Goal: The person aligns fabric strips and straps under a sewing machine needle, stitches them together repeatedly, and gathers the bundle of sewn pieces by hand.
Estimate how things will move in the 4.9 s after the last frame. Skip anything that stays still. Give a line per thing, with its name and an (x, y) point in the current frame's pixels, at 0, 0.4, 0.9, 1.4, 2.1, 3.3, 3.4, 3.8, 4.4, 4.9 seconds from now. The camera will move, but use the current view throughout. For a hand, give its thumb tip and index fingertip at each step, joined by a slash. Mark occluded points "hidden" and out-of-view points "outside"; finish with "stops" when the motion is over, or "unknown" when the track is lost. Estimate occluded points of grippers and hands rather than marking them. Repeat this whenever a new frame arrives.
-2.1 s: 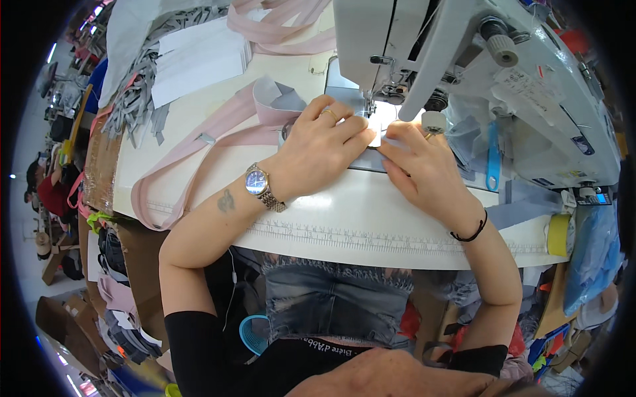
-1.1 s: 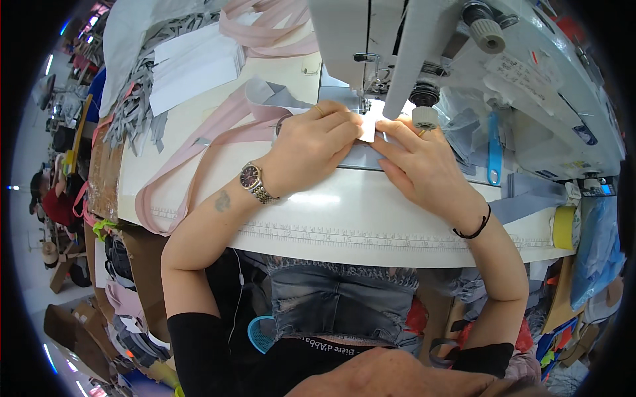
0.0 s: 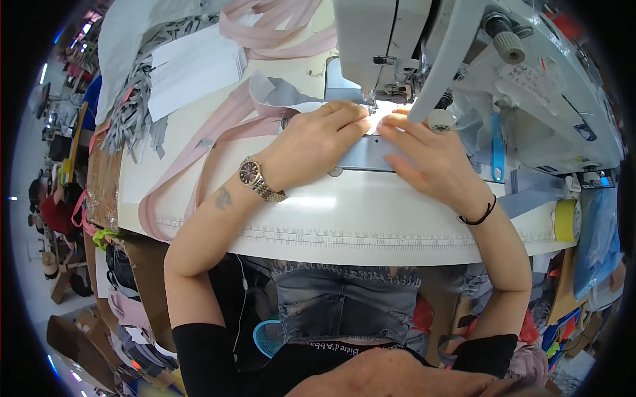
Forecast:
pink zipper loop with gray fabric strip: (221, 123) (219, 118) (198, 135) (228, 216) (327, 231) (327, 205) (329, 204) (334, 202) (332, 192) (330, 209)
left hand: (348, 136)/(367, 124) (346, 123)/(359, 108) (339, 132)/(343, 115) (359, 290)/(373, 269) (358, 177)/(363, 181) (354, 147)/(367, 136) (351, 141)/(365, 133) (351, 135)/(366, 127) (349, 118)/(367, 109) (358, 142)/(357, 134)
right hand: (390, 159)/(384, 128) (387, 156)/(379, 122) (389, 154)/(378, 132) (298, 214)/(285, 207) (387, 191)/(380, 174) (391, 144)/(380, 137) (395, 139)/(381, 130) (401, 132)/(385, 123) (400, 120)/(392, 114) (391, 178)/(371, 168)

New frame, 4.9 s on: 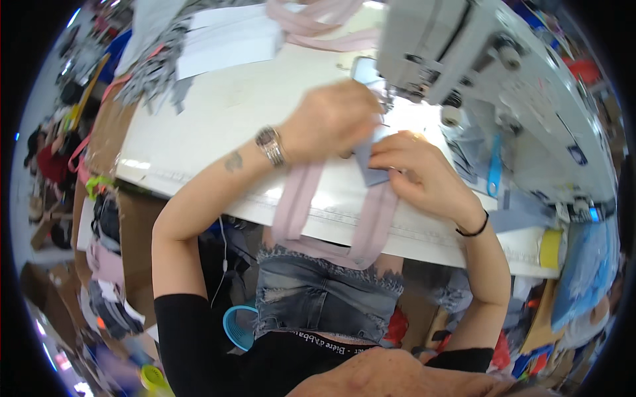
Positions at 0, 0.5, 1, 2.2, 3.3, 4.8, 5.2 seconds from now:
pink zipper loop with gray fabric strip: (333, 194) (308, 155) (259, 116) (269, 116) (259, 96) (330, 200) (346, 181)
left hand: (370, 137)/(370, 130) (302, 231)/(305, 199) (382, 164)/(397, 124) (360, 143)/(374, 131) (367, 131)/(378, 100) (364, 114)/(370, 110) (356, 110)/(360, 107)
right hand: (395, 174)/(377, 162) (379, 183)/(365, 152) (385, 154)/(377, 133) (404, 146)/(395, 133) (411, 122)/(404, 108) (364, 226)/(359, 199) (380, 257)/(356, 226)

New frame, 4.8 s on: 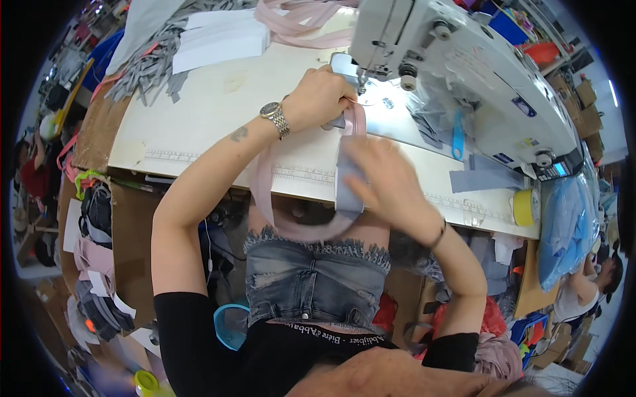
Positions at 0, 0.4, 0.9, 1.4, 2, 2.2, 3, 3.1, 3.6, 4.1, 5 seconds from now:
pink zipper loop with gray fabric strip: (318, 174) (332, 156) (332, 160) (330, 162) (323, 156) (321, 147) (328, 151) (326, 143) (329, 139) (325, 147) (326, 147)
small gray fabric tab: hidden hidden hidden hidden hidden hidden hidden hidden hidden (453, 118) (356, 119)
left hand: (345, 100)/(350, 97) (338, 97)/(341, 95) (337, 139)/(349, 117) (348, 107)/(350, 89) (348, 120)/(354, 105) (347, 107)/(351, 95) (346, 107)/(355, 99) (340, 106)/(349, 99) (344, 103)/(354, 94) (347, 106)/(359, 95) (346, 117)/(357, 109)
right hand: (350, 192)/(345, 168) (367, 225)/(344, 193) (361, 176)/(351, 161) (366, 143)/(357, 125) (356, 178)/(338, 152) (354, 176)/(335, 153) (356, 159)/(340, 142) (369, 156)/(359, 141) (465, 100)/(465, 96) (451, 133)/(452, 130) (360, 149)/(352, 136)

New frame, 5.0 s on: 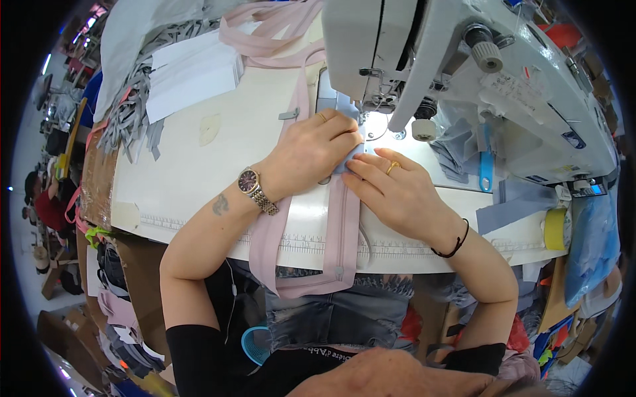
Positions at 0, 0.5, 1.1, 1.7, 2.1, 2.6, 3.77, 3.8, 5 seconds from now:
pink zipper loop with gray fabric strip: (323, 194) (322, 195) (321, 186) (326, 189) (320, 192) (300, 193) (299, 193) (299, 191) (304, 172)
small gray fabric tab: (356, 152) (356, 151) (357, 127) hidden hidden hidden hidden hidden hidden
left hand: (343, 149)/(355, 139) (348, 147)/(361, 134) (346, 137)/(351, 118) (346, 129)/(356, 106) (333, 153)/(326, 130) (300, 248)/(322, 229) (339, 149)/(338, 138) (337, 149)/(341, 136) (331, 133)/(348, 113)
right hand: (363, 190)/(352, 176) (364, 193)/(352, 178) (366, 185)/(353, 169) (368, 174)/(354, 155) (370, 174)/(354, 160) (320, 194)/(291, 147) (358, 201)/(353, 185) (359, 199)/(355, 183) (366, 184)/(360, 139)

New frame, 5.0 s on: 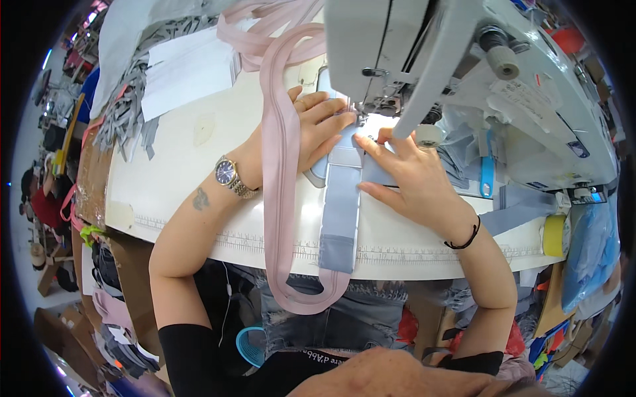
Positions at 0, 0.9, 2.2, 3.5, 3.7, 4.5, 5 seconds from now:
pink zipper loop with gray fabric strip: (303, 174) (297, 172) (284, 171) (277, 171) (279, 169) (281, 168) (288, 168)
left hand: (331, 134)/(349, 114) (342, 146)/(352, 121) (326, 134)/(331, 107) (344, 164)/(332, 158) (335, 160)/(335, 142) (348, 178)/(354, 133) (346, 165)/(349, 124)
right hand: (366, 187)/(361, 141) (374, 205)/(362, 157) (355, 184)/(361, 153) (379, 177)/(371, 161) (377, 177)/(369, 159) (375, 178)/(364, 154) (374, 176)/(364, 150)

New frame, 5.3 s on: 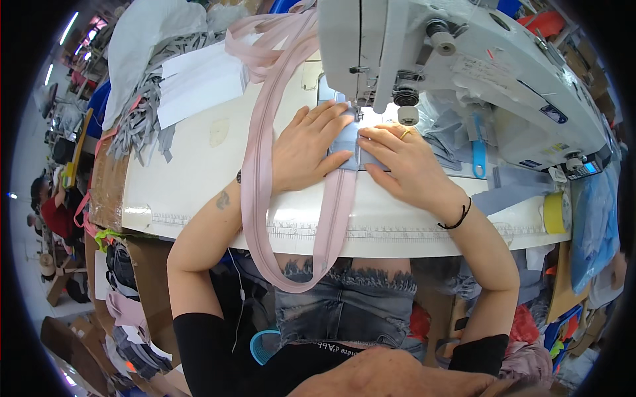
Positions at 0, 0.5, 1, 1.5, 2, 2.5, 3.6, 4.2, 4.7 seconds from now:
pink zipper loop with gray fabric strip: (293, 164) (291, 162) (275, 178) (300, 159) (319, 70) (328, 5) hidden hidden hidden
bundle of pink zippers with neon tie: (530, 361) (530, 361) (530, 361) hidden hidden hidden (492, 380) (490, 382) (499, 395)
left hand: (345, 154)/(350, 116) (330, 146)/(323, 126) (239, 134)/(238, 120) (324, 154)/(321, 114) (336, 115)/(318, 71) (357, 16)/(354, 3) (294, 134)/(308, 108) (297, 137)/(312, 112) (305, 141)/(319, 116)
right hand: (370, 165)/(365, 142) (368, 166)/(360, 145) (360, 176)/(337, 158) (368, 186)/(350, 164) (376, 182)/(363, 168) (369, 189)/(358, 169) outside outside/(515, 396) unknown

